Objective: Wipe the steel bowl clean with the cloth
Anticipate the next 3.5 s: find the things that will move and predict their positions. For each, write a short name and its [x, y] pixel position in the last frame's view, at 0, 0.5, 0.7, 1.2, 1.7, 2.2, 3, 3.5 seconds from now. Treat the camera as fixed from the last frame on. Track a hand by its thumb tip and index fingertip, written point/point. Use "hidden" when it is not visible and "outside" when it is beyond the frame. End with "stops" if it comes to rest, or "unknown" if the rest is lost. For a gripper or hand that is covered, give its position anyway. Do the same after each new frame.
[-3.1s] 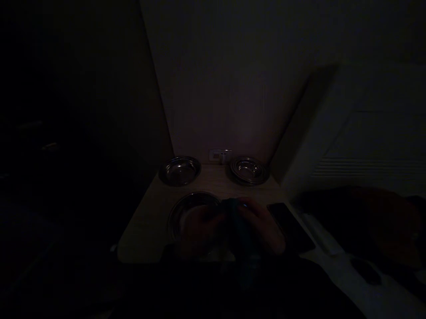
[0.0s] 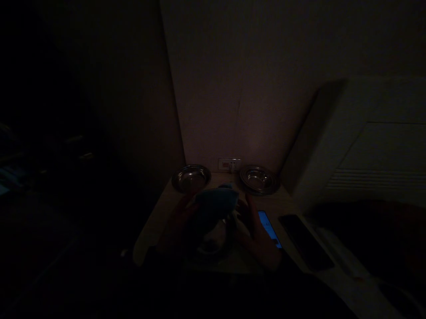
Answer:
steel bowl: [210, 234] [210, 234] [210, 234] [210, 234] [210, 234] [210, 234] [200, 232] [207, 230]
blue cloth: [214, 208] [215, 227] [217, 233] [218, 231] [223, 219] [222, 238] [247, 220] [231, 230]
left hand: [200, 201]/[199, 189] [204, 211]/[191, 197] [197, 206]/[191, 195] [205, 229]/[208, 220] [232, 253]/[235, 236] [215, 230]/[211, 220] [182, 224]/[185, 217] [189, 233]/[187, 216]
right hand: [231, 233]/[245, 195] [233, 211]/[236, 196] [234, 213]/[229, 202] [229, 230]/[226, 227] [238, 215]/[232, 204] [231, 218]/[225, 213] [255, 207]/[254, 208] [231, 248]/[219, 238]

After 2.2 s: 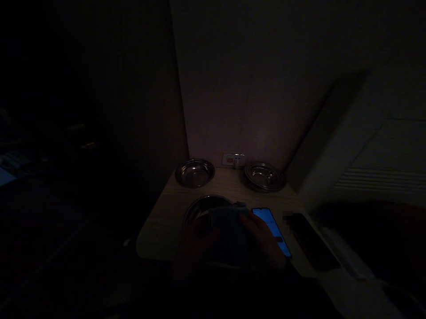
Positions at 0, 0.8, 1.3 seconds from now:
blue cloth: [228, 234] [253, 216] [236, 226]
left hand: [220, 225]/[215, 215] [186, 218]/[189, 211] [193, 227]/[190, 210]
right hand: [238, 214]/[231, 209] [263, 204]/[261, 205] [235, 244]/[223, 233]

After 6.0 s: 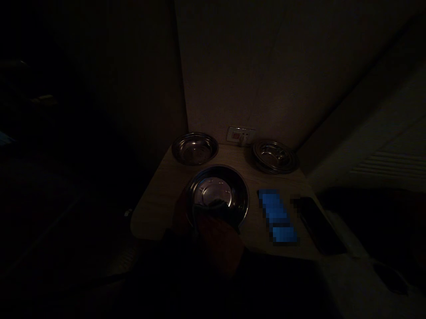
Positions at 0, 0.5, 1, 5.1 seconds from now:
blue cloth: [210, 215] [226, 216] [224, 214] [210, 195]
left hand: [194, 185]/[195, 177] [190, 186]/[205, 182] [202, 191]/[201, 181] [200, 191]/[200, 182]
right hand: [202, 235]/[196, 218] [216, 232]/[208, 220] [214, 234]/[209, 217] [199, 213]/[195, 196]

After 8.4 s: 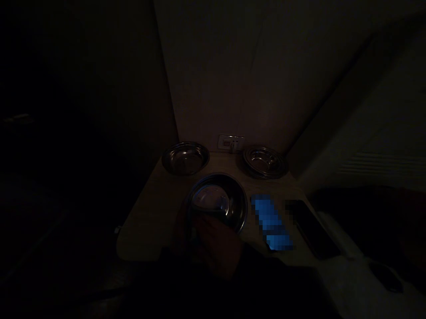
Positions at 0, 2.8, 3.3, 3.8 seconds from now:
steel bowl: [216, 207] [217, 209] [219, 211] [221, 216]
blue cloth: [202, 222] [206, 222] [224, 230] [221, 234]
right hand: [194, 249]/[190, 221] [194, 240]/[190, 219] [217, 250]/[210, 233] [216, 264]/[208, 239]

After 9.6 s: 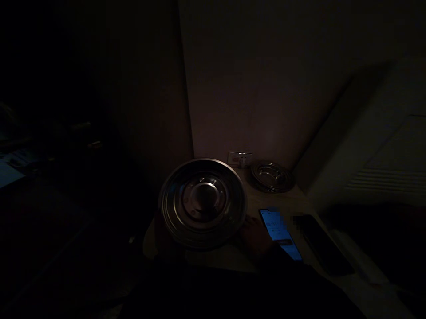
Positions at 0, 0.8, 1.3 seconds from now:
steel bowl: hidden [232, 199] [246, 193]
right hand: [234, 233]/[228, 226] [270, 198]/[261, 195] [273, 184]/[266, 185]

